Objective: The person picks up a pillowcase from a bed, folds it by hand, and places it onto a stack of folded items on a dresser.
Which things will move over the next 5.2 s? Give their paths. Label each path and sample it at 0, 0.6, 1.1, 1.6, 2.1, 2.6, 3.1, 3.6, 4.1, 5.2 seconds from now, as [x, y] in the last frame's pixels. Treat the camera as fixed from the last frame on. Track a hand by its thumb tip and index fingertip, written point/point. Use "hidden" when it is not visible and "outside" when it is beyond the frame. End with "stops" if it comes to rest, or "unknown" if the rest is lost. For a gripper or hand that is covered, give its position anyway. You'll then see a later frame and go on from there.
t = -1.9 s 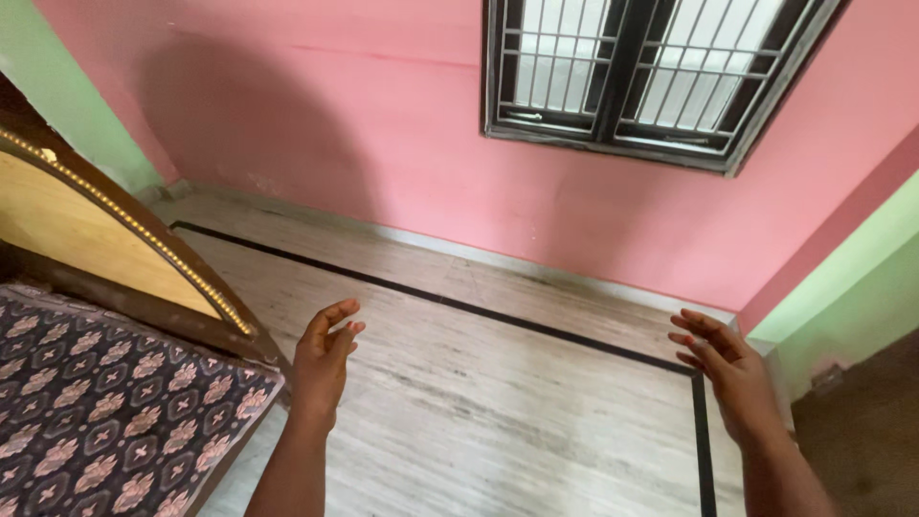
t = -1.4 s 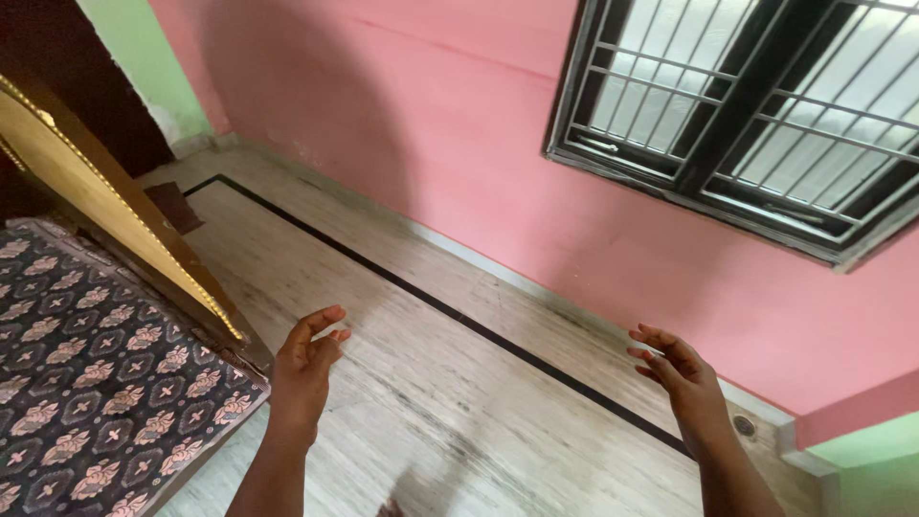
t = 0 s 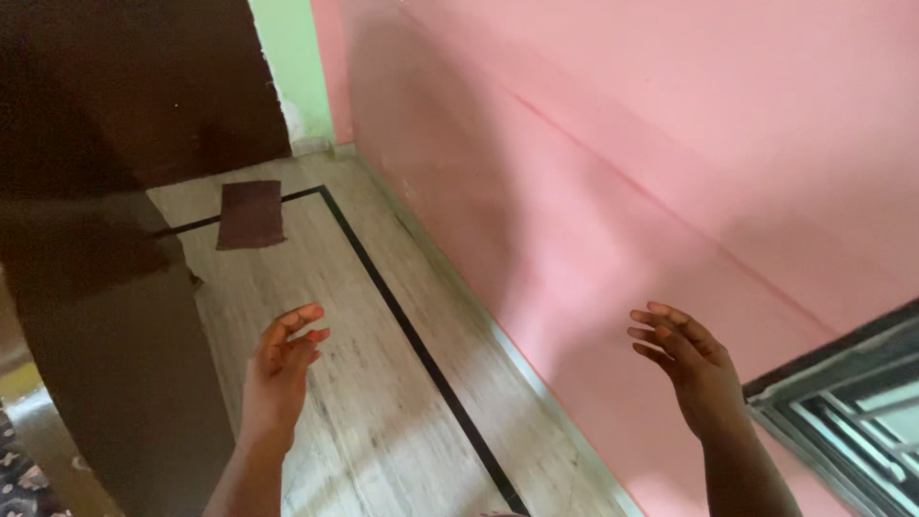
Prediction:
left hand: [308, 338]/[313, 313] [242, 203]/[246, 186] [249, 140]/[251, 129] [247, 93]/[245, 84] [190, 70]/[186, 66] [170, 33]/[167, 30] [164, 4]/[160, 2] [80, 9]/[73, 7] [7, 12]/[3, 14] outside
right hand: [666, 329]/[650, 309] [524, 171]/[518, 165] [500, 112]/[498, 113] [465, 56]/[459, 58] [393, 29]/[388, 33] [360, 5]/[358, 9] outside outside outside outside

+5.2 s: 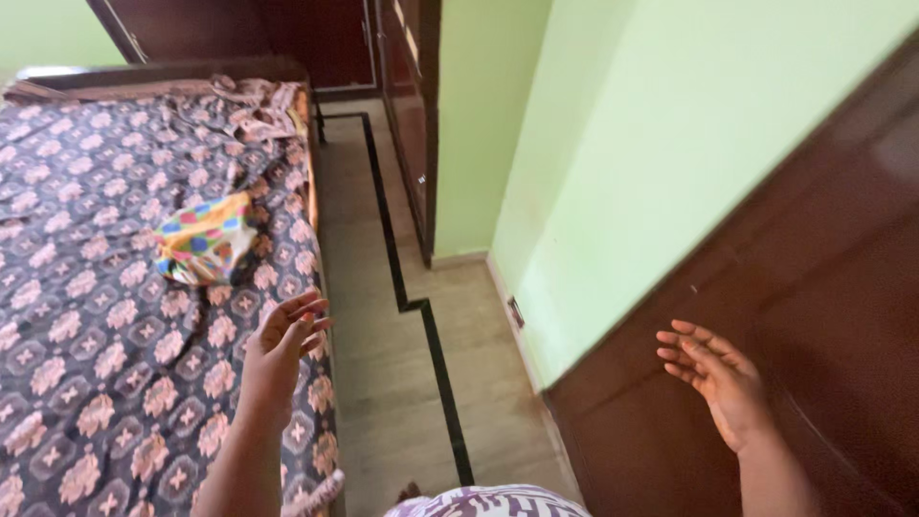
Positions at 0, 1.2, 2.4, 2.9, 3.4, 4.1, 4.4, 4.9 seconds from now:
yellow-bordered elephant print pillowcase: [208, 240] [208, 240] [208, 240] [208, 240] [208, 240] [208, 240] [210, 240] [156, 179]
left hand: [305, 313]/[312, 296] [267, 177]/[259, 170] [136, 133]/[129, 130] [120, 147]/[112, 146] [85, 167]/[80, 165] [184, 205]/[179, 206] [194, 198]/[190, 200] [169, 167]/[163, 169]
right hand: [692, 338]/[672, 323] [494, 82]/[483, 82] [296, 9]/[287, 11] [248, 19]/[239, 24] [213, 55]/[208, 63] [254, 184]/[254, 189] [262, 198]/[260, 203] [178, 144]/[171, 152]

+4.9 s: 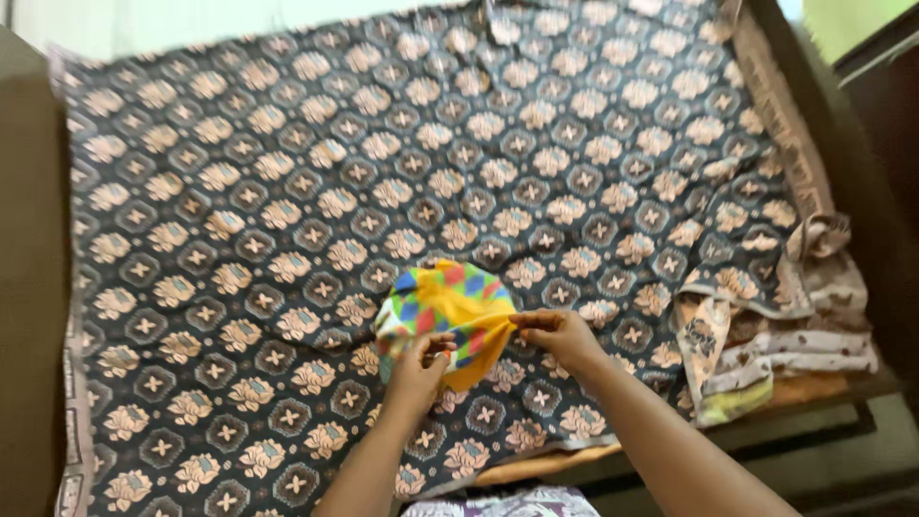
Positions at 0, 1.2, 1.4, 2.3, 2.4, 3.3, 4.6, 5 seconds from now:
yellow-bordered elephant print pillowcase: [447, 319] [490, 339] [507, 307] [436, 283] [431, 280] [402, 310] [299, 266] [280, 313]
left hand: [445, 356]/[449, 340] [435, 357]/[433, 342] [386, 344]/[387, 342] [27, 186]/[46, 181] [22, 154]/[49, 156] [156, 119]/[254, 127] outside outside
right hand: [522, 334]/[512, 321] [523, 197]/[507, 177] [729, 73]/[711, 25] [770, 121]/[761, 97] [773, 111]/[758, 79] [553, 257]/[557, 258] [683, 217]/[682, 191] [679, 231]/[659, 199]

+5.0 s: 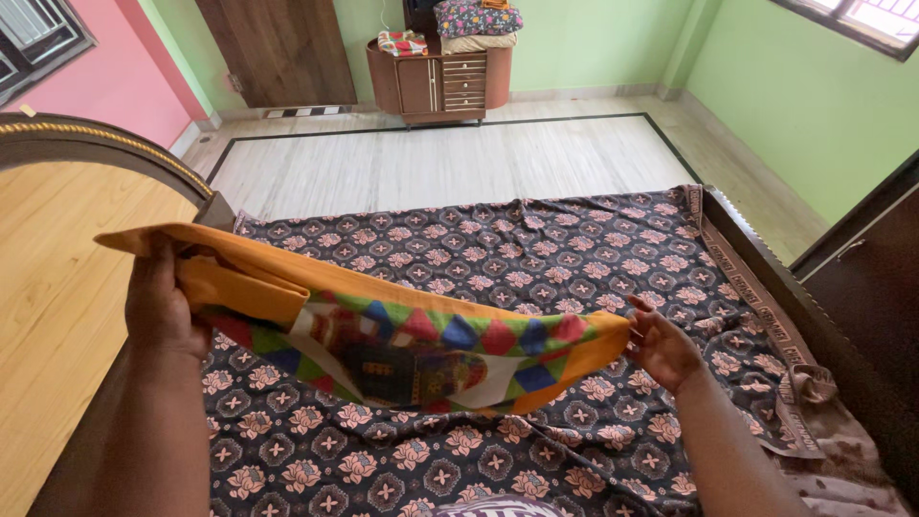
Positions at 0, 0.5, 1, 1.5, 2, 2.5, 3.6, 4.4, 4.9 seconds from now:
yellow-bordered elephant print pillowcase: [395, 342] [431, 363] [471, 358] [479, 363] [408, 384] [489, 296] [585, 298] [537, 334] [490, 333]
left hand: [154, 233]/[174, 218] [452, 263]/[464, 255] [343, 281]/[351, 239] [371, 249]/[381, 241] [427, 269]/[424, 252] [411, 393]/[405, 389] [381, 362]/[392, 364] [322, 340]/[321, 335] [296, 314]/[297, 313]
right hand: [638, 313]/[628, 299] [489, 280]/[483, 243] [605, 217]/[598, 215] [587, 224]/[600, 199] [453, 227]/[447, 226] [541, 125]/[532, 124] [768, 70]/[760, 70] [731, 212]/[735, 208] [658, 248]/[653, 250]

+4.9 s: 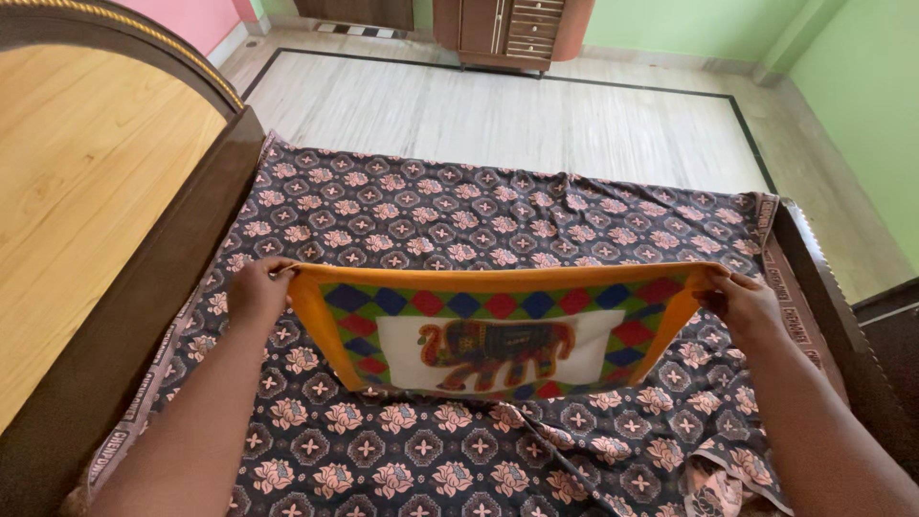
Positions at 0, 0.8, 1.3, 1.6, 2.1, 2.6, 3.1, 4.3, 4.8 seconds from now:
yellow-bordered elephant print pillowcase: [500, 333] [477, 269] [465, 345] [460, 385] [462, 431] [461, 426] [464, 410] stops
left hand: [293, 271]/[295, 270] [320, 214]/[326, 207] [299, 362]/[301, 359] [294, 432]/[294, 431] [287, 493]/[291, 486] [299, 440]/[304, 439] [338, 354]/[344, 353] [389, 431]/[398, 399] [366, 414]/[381, 387]
right hand: [717, 275]/[709, 274] [659, 257]/[654, 251] [623, 384]/[619, 383] [612, 443]/[608, 445] [608, 507]/[607, 516] [622, 470]/[618, 478] [616, 401]/[612, 404] [524, 459]/[538, 426] [566, 446]/[551, 414]

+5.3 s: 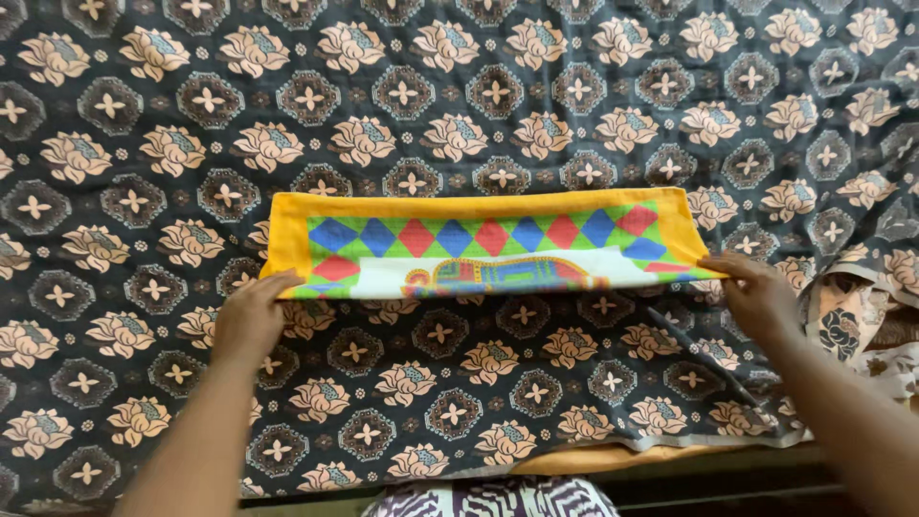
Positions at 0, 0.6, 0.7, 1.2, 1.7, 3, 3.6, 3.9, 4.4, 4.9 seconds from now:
yellow-bordered elephant print pillowcase: [485, 247] [500, 337] [493, 303] [480, 271] [479, 274] [600, 259] [589, 253] [599, 256] [597, 264] [502, 315]
left hand: [274, 302]/[299, 281] [223, 310]/[231, 296] [229, 280]/[236, 262] [305, 318]/[277, 325] [311, 341]/[300, 318] [519, 315]/[519, 263] [530, 324]/[532, 280] [525, 315]/[518, 275] [524, 341]/[514, 267] [429, 397]/[410, 324]
right hand: [728, 277]/[711, 261] [780, 242]/[765, 241] [751, 222]/[744, 217] [643, 274]/[660, 241] [488, 357]/[478, 309] [684, 258]/[677, 237] [668, 259]/[694, 235] [687, 269]/[709, 244] [587, 296]/[601, 259] [506, 360]/[499, 318]

